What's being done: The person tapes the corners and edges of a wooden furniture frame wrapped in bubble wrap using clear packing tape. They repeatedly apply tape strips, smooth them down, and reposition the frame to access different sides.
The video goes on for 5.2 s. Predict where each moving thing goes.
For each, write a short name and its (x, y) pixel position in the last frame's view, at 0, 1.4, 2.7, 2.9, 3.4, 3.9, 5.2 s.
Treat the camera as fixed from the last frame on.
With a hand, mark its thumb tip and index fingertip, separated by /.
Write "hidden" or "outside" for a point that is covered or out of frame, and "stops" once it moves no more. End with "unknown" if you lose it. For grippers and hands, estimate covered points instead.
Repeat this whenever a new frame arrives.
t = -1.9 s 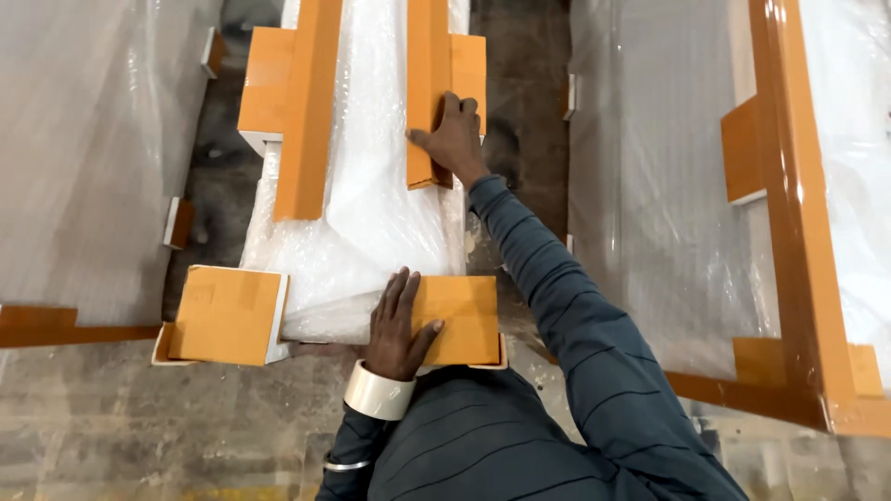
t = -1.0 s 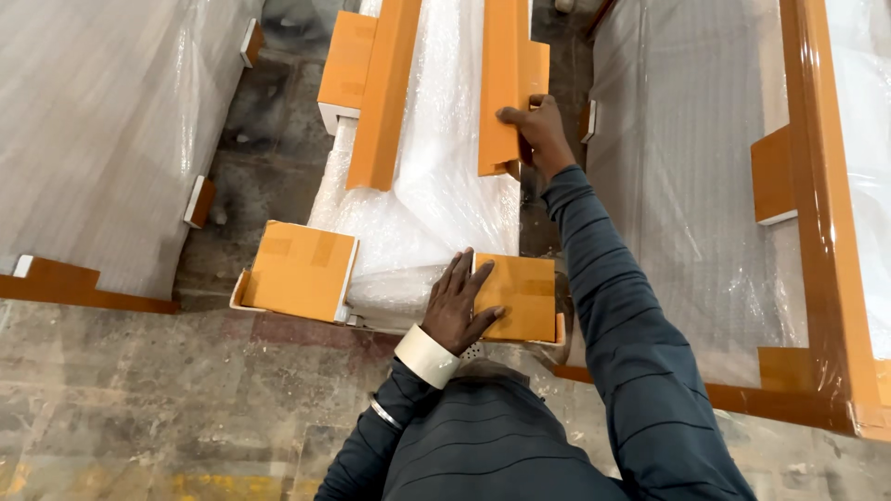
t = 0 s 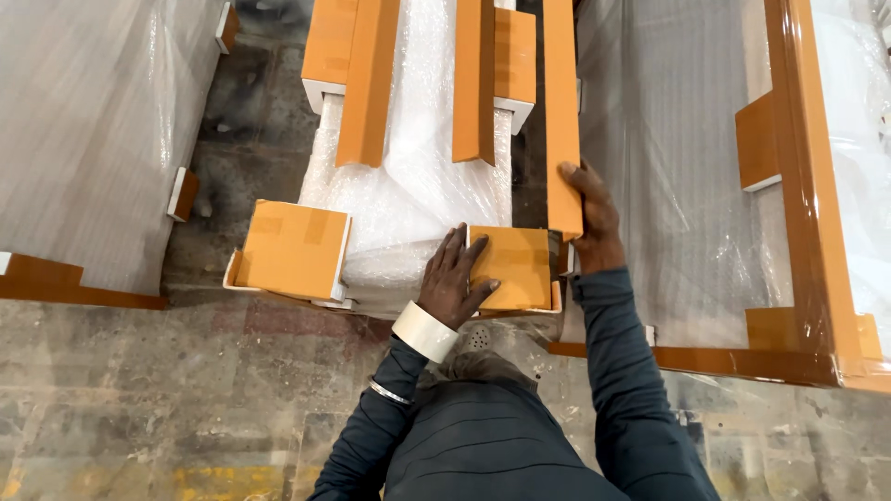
long orange cardboard edge protector: (561, 118) (536, 184) (536, 190) (543, 189) (547, 137) stops
long orange cardboard edge protector: (473, 81) (473, 81) (473, 81) (473, 81) (473, 81) (478, 69) (485, 100)
roll of clear packing tape: (425, 331) (454, 342) (521, 375) (517, 381) (395, 393) (274, 344) (287, 353)
left hand: (496, 283)/(480, 236) (496, 271)/(482, 238) (553, 301)/(552, 288) (551, 303)/(543, 285) (421, 300)/(399, 281) (257, 261)/(252, 247) (262, 268)/(257, 253)
right hand: (566, 166)/(552, 152) (534, 212)/(531, 192) (535, 217)/(528, 203) (540, 221)/(529, 207) (507, 204)/(525, 165) (470, 147)/(506, 105) (485, 158)/(483, 138)

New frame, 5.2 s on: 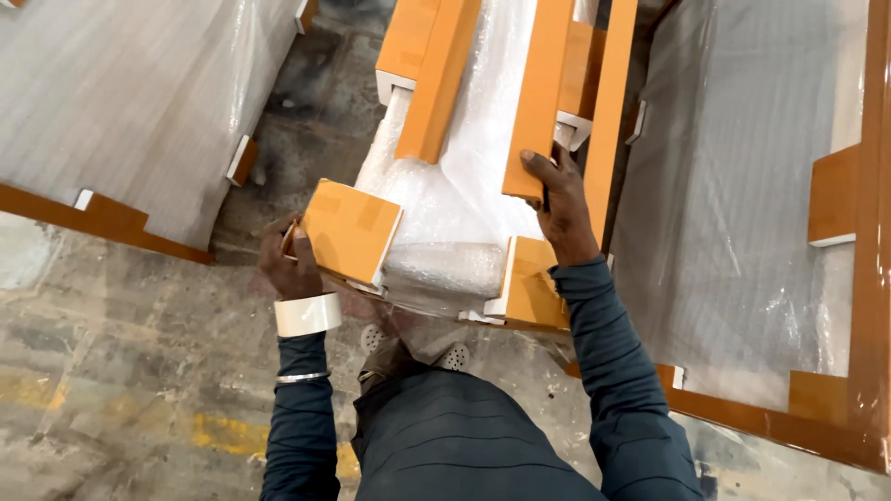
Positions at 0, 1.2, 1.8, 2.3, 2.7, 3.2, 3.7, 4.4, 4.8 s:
long orange cardboard edge protector: (539, 97) (522, 128) (413, 131) (381, 148) (363, 142) (352, 143) (368, 150) (374, 180) (371, 179)
short orange cardboard edge protector: (439, 79) (439, 79) (439, 79) (439, 79) (439, 79) (434, 105) (436, 181) (427, 365) (430, 310)
roll of clear packing tape: (308, 315) (280, 324) (278, 319) (270, 315) (267, 311) (268, 304) (258, 307) (273, 288) (257, 298)
left hand: (298, 229)/(296, 216) (335, 248)/(317, 225) (322, 240)/(321, 224) (311, 236)/(318, 228) (304, 240)/(321, 211) (302, 236)/(324, 219) (330, 243)/(327, 200) (336, 219)/(337, 195) (324, 230)/(331, 202)
right hand: (529, 154)/(530, 136) (525, 193)/(495, 163) (380, 208)/(414, 175) (334, 210)/(400, 175) (356, 223)/(388, 190) (433, 136)/(466, 123) (430, 244)/(478, 199) (479, 423)/(497, 363) (477, 350)/(486, 303)

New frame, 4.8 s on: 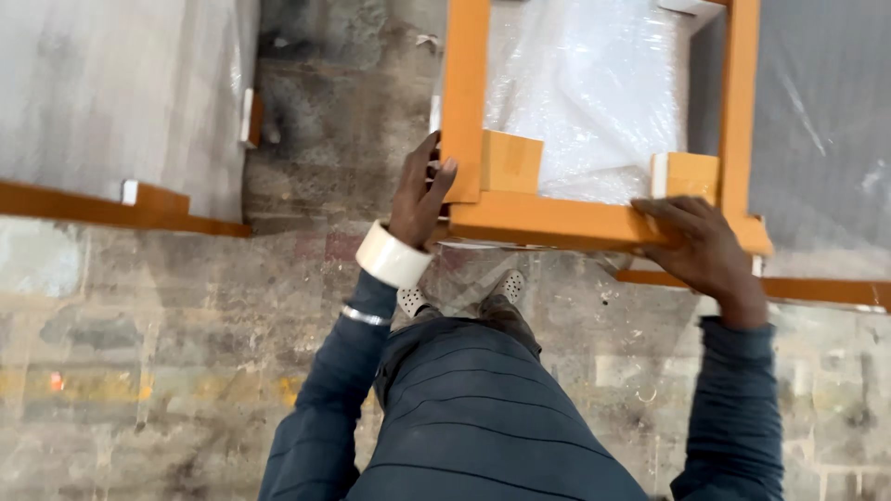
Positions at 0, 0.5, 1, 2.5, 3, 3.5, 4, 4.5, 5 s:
long orange cardboard edge protector: (739, 109) (739, 109) (739, 109) (730, 140) (818, 63) stops
long orange cardboard edge protector: (465, 100) (445, 74) (439, 47) (439, 47) (439, 47) (439, 47) (456, 29) (476, 36) (537, 81)
short orange cardboard edge protector: (599, 225) (597, 233) (659, 243) (673, 240) (621, 239) (574, 239) (623, 239) (614, 237) (602, 269)
roll of clear packing tape: (393, 256) (413, 292) (468, 275) (599, 187) (569, 221) (424, 313) (430, 317) (431, 312) (398, 356)
left hand: (452, 167)/(438, 135) (463, 205)/(440, 163) (581, 229)/(573, 172) (688, 155)/(677, 123) (685, 203)/(691, 145) (414, 213)/(396, 177) (433, 225)/(405, 179) (445, 246)/(405, 194) (472, 272)/(426, 259)
right hand: (632, 257)/(635, 206) (697, 232)/(747, 232) (722, 250)/(751, 231) (710, 251)/(737, 234) (693, 246)/(721, 229) (688, 257)/(728, 234) (709, 260)/(732, 244) (712, 252)/(728, 236) (696, 291)/(729, 275)

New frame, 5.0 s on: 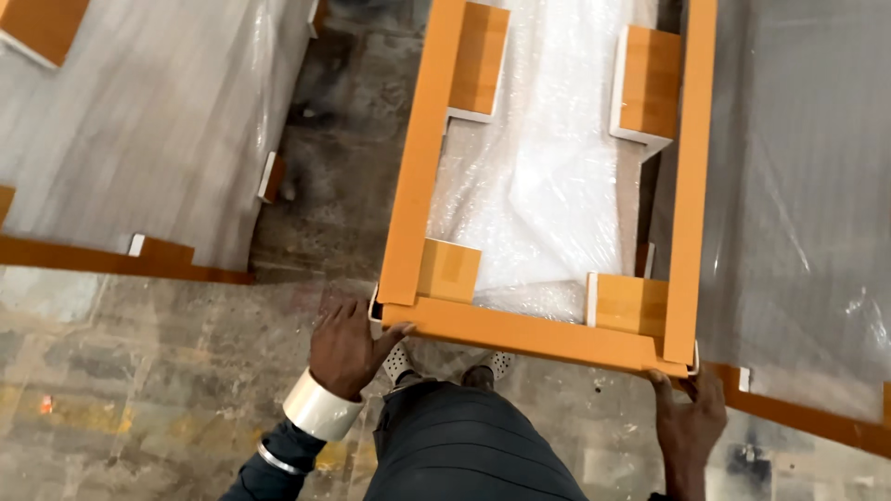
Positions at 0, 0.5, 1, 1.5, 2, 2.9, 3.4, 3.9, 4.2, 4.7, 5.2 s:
short orange cardboard edge protector: (529, 338) (552, 342) (571, 351) (569, 332) (533, 325) (523, 324) (539, 329) (566, 353) stops
roll of clear packing tape: (323, 406) (343, 413) (357, 414) (356, 402) (382, 405) (431, 373) (455, 379) (454, 401) (453, 320) (463, 262) (468, 205)
left hand: (408, 329)/(370, 313) (437, 354)/(411, 325) (444, 351)/(410, 332) (444, 343)/(407, 316) (397, 310)/(373, 285) (358, 316)/(365, 298) (387, 326)/(389, 302) (415, 278)/(405, 277) (393, 170)/(397, 159) (492, 214)/(481, 176) (479, 240)/(473, 225)
right hand: (655, 370)/(693, 357) (675, 369)/(697, 363) (694, 383)/(716, 384) (693, 362)/(714, 354) (649, 349)/(688, 332) (630, 348)/(633, 348) (656, 360)/(650, 352) (544, 330)/(524, 311) (486, 326)/(474, 291) (498, 279)/(491, 227) (496, 234)/(505, 186)

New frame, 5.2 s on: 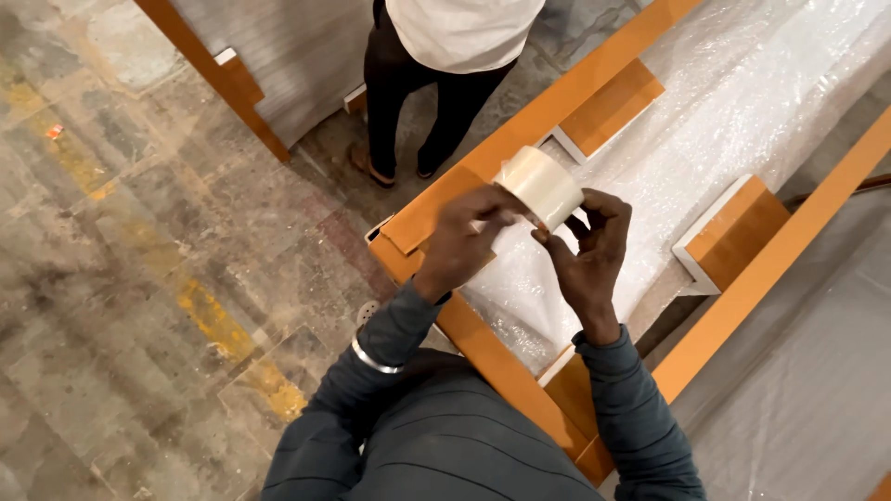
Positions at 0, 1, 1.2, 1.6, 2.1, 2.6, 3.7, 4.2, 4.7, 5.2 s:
roll of clear packing tape: (539, 188) (522, 208) (519, 208) (513, 213) (486, 237) (445, 264) (421, 216) (443, 234) (506, 250) (646, 419)
left hand: (519, 220)/(525, 207) (495, 191)/(492, 188) (486, 189)/(485, 192) (467, 187)/(471, 190) (453, 186)/(449, 190) (375, 214)/(376, 228) (376, 221)/(401, 225) (352, 186)/(398, 175) (375, 173)/(412, 167) (386, 129)/(422, 134)
right hand: (534, 229)/(579, 200) (523, 244)/(561, 213) (521, 245)/(558, 212) (514, 252)/(549, 213) (485, 287)/(521, 216) (453, 262)/(452, 240) (402, 205)/(399, 192) (434, 198)/(422, 209) (498, 257)/(491, 255) (636, 431)/(627, 423)

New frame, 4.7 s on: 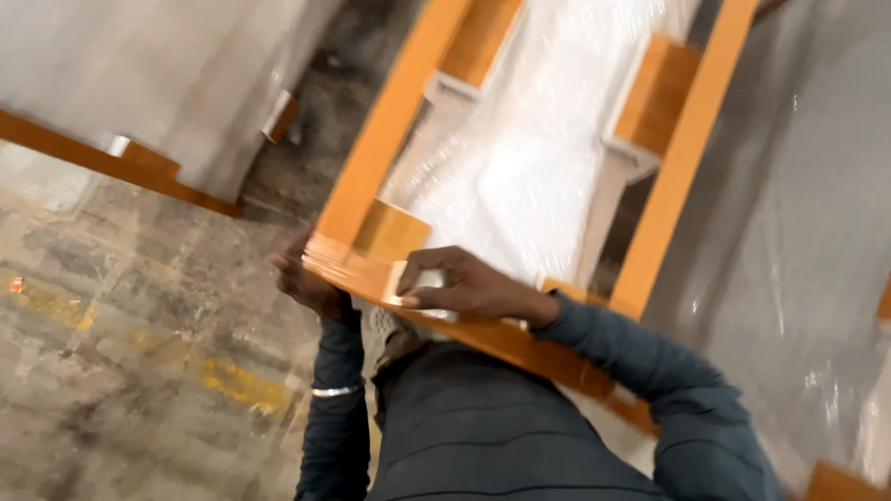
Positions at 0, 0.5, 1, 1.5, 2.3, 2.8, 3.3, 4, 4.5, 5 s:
roll of clear packing tape: (415, 288) (638, 352) (637, 363) (631, 360) (620, 367) (627, 387) (638, 363) (617, 337) (596, 314) (599, 322)
left hand: (276, 262)/(310, 229) (250, 227)/(294, 197) (266, 229)/(248, 210) (252, 222)/(255, 197) (243, 248)/(291, 207) (290, 237)/(273, 222) (266, 254)/(312, 224) (473, 285)/(444, 230) (620, 352)/(615, 297) (591, 342)/(616, 304)
right hand: (409, 304)/(406, 300) (632, 371)/(623, 364) (611, 366)/(615, 362) (601, 358)/(610, 364) (615, 351)/(613, 369) (633, 379)/(629, 385) (641, 348)/(634, 359) (616, 317)/(611, 332) (598, 299)/(588, 299) (598, 330)/(597, 301)

